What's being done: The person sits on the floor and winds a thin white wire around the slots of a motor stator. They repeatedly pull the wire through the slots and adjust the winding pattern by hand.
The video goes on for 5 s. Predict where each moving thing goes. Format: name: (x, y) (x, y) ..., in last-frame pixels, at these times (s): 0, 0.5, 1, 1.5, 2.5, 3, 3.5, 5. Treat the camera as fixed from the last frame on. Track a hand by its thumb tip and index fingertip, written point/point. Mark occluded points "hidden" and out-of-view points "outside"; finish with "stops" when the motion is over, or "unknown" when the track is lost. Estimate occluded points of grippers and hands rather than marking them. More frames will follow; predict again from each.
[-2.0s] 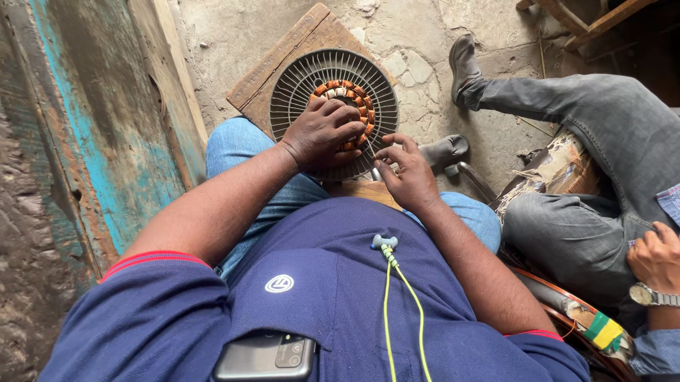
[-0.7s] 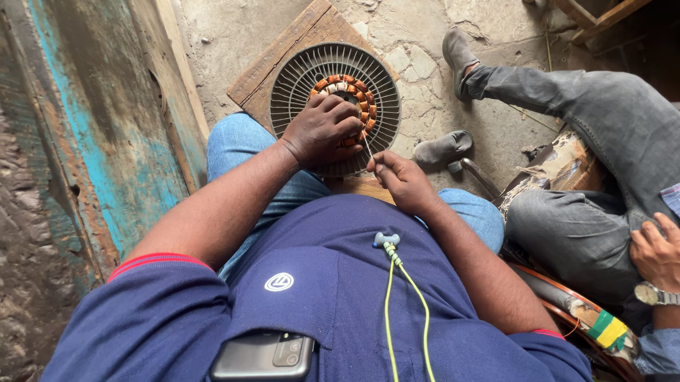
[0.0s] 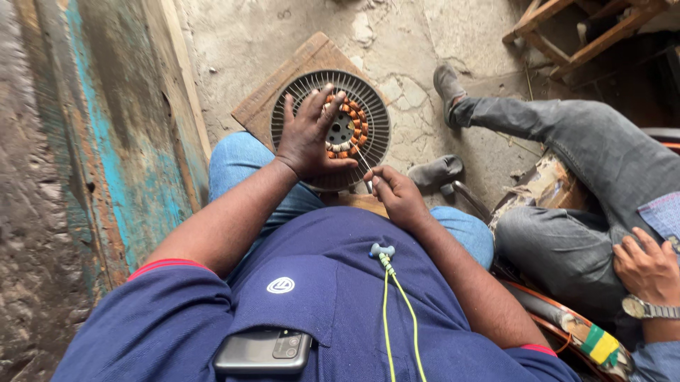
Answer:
thin white wire: (363, 159) (358, 159) (354, 158) (350, 156) (355, 165) (351, 148) (346, 130) (304, 149)
left hand: (354, 166)/(341, 94) (344, 164)/(349, 87) (346, 165)/(349, 95) (347, 163)/(351, 99) (346, 163)/(347, 90) (378, 137)/(402, 49) (282, 54)/(263, 22) (307, 82)/(323, 42)
right hand: (374, 180)/(367, 180) (372, 177)/(366, 175) (360, 150)/(351, 155) (362, 171)/(353, 174) (368, 190)/(361, 188) (380, 196)/(372, 192) (385, 206)/(376, 198) (380, 207)/(371, 185)

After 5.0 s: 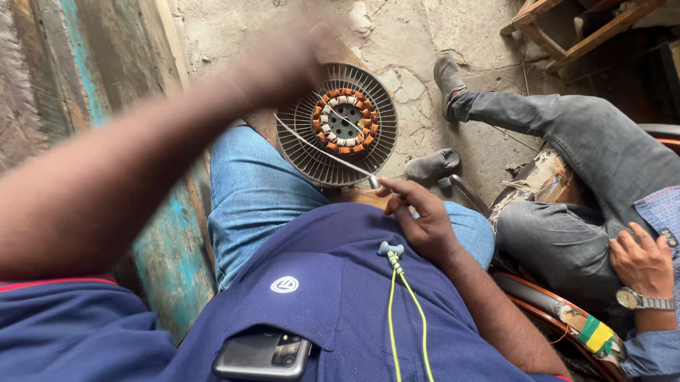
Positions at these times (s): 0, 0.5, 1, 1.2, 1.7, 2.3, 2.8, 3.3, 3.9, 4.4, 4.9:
thin white wire: (313, 146) (352, 131) (297, 96) (295, 94) (311, 110) (285, 75) (366, 143) (348, 127) (292, 88) stops
left hand: (317, 77)/(334, 34) (322, 91)/(325, 82) (382, 187)/(409, 135) (360, 187)/(367, 176) (307, 14)/(270, 35) (366, 148)/(367, 141) (341, 108)/(338, 100) (284, 78)/(285, 74) (374, 198)/(355, 184) (387, 179)/(359, 169) (396, 162)/(365, 160)
right hand: (391, 206)/(382, 184) (384, 220)/(373, 206) (384, 219)/(374, 191) (384, 219)/(372, 198) (393, 211)/(379, 192) (406, 203)/(398, 183) (407, 200)/(401, 184) (416, 195)/(411, 185) (397, 193)/(395, 181) (442, 189)/(439, 184) (488, 176)/(491, 166)

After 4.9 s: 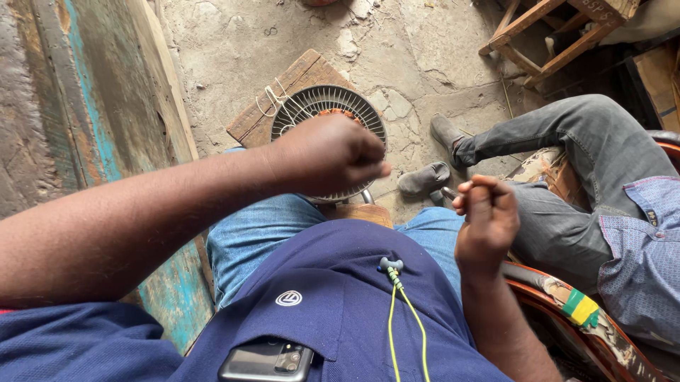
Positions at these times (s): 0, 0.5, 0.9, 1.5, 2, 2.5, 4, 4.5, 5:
thin white wire: (284, 109) (290, 107) (288, 113) (291, 117) (291, 124) (313, 185) (305, 183) stops
left hand: (386, 175)/(357, 175) (391, 216)/(374, 206) (395, 218)/(370, 209) (401, 173)/(375, 172) (384, 214)/(370, 210) (343, 157)/(345, 150) stops
right hand: (475, 186)/(477, 177) (403, 213)/(402, 203) (444, 222)/(442, 218) (437, 197)/(429, 187) (391, 205)/(394, 199) (400, 196)/(403, 191) (394, 201)/(396, 195) stops

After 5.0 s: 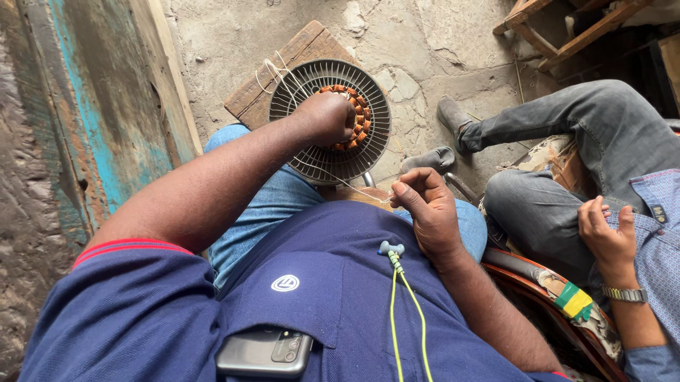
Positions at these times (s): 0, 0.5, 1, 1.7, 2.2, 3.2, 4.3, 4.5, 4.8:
thin white wire: (306, 164) (306, 165) (285, 144) (292, 106) (290, 100) (350, 176) (352, 178) (352, 179) (345, 181)
left hand: (348, 134)/(344, 132) (350, 132)/(347, 130) (310, 86)/(312, 84) (393, 171)/(395, 171) (385, 153)/(381, 152) (347, 105)/(346, 106) (343, 130)/(348, 125) (345, 134)/(349, 125) (349, 137)/(348, 125)
right hand: (400, 187)/(403, 180) (398, 189)/(400, 183) (395, 191)/(398, 186) (395, 195)/(398, 190) (404, 187)/(405, 176) (398, 189)/(398, 174) (388, 177)/(389, 162) (374, 169)/(375, 149) (365, 157)/(362, 144)

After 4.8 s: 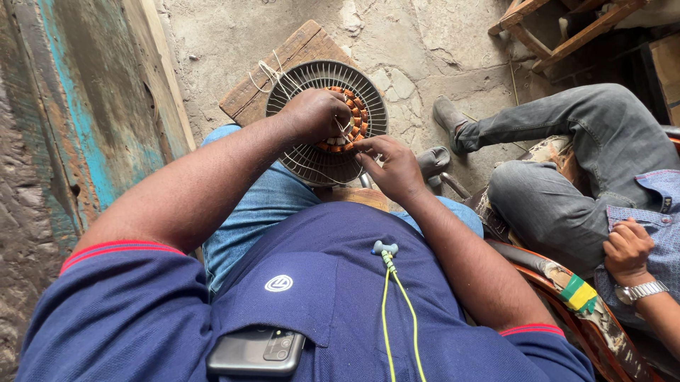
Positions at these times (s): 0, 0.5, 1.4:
thin white wire: (340, 180) (337, 179) (373, 161)
thin copper wire needle: hidden (362, 156) (470, 248)
left hand: (343, 137)/(343, 125) (344, 133)/(342, 128) (336, 73)/(337, 72)
right hand: (360, 157)/(357, 144) (376, 178)/(374, 174) (531, 265)/(521, 264)

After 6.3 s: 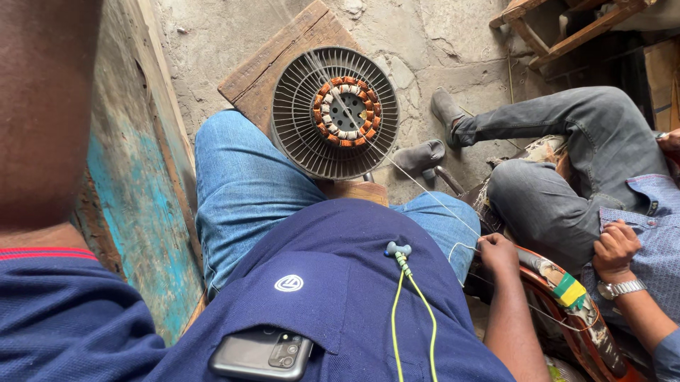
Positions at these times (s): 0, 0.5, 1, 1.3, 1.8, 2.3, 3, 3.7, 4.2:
thin white wire: (393, 162) (392, 168) (379, 160) (375, 152) (376, 158) (386, 167) (370, 147) (375, 159) (382, 163)
right hand: (478, 236)/(480, 239) (479, 237)/(491, 229) (414, 187)/(416, 165) (385, 178)/(386, 160) (388, 180)/(383, 170) (415, 203)/(409, 201) (382, 178)/(386, 161) (394, 182)/(392, 178) (394, 179)/(403, 154)

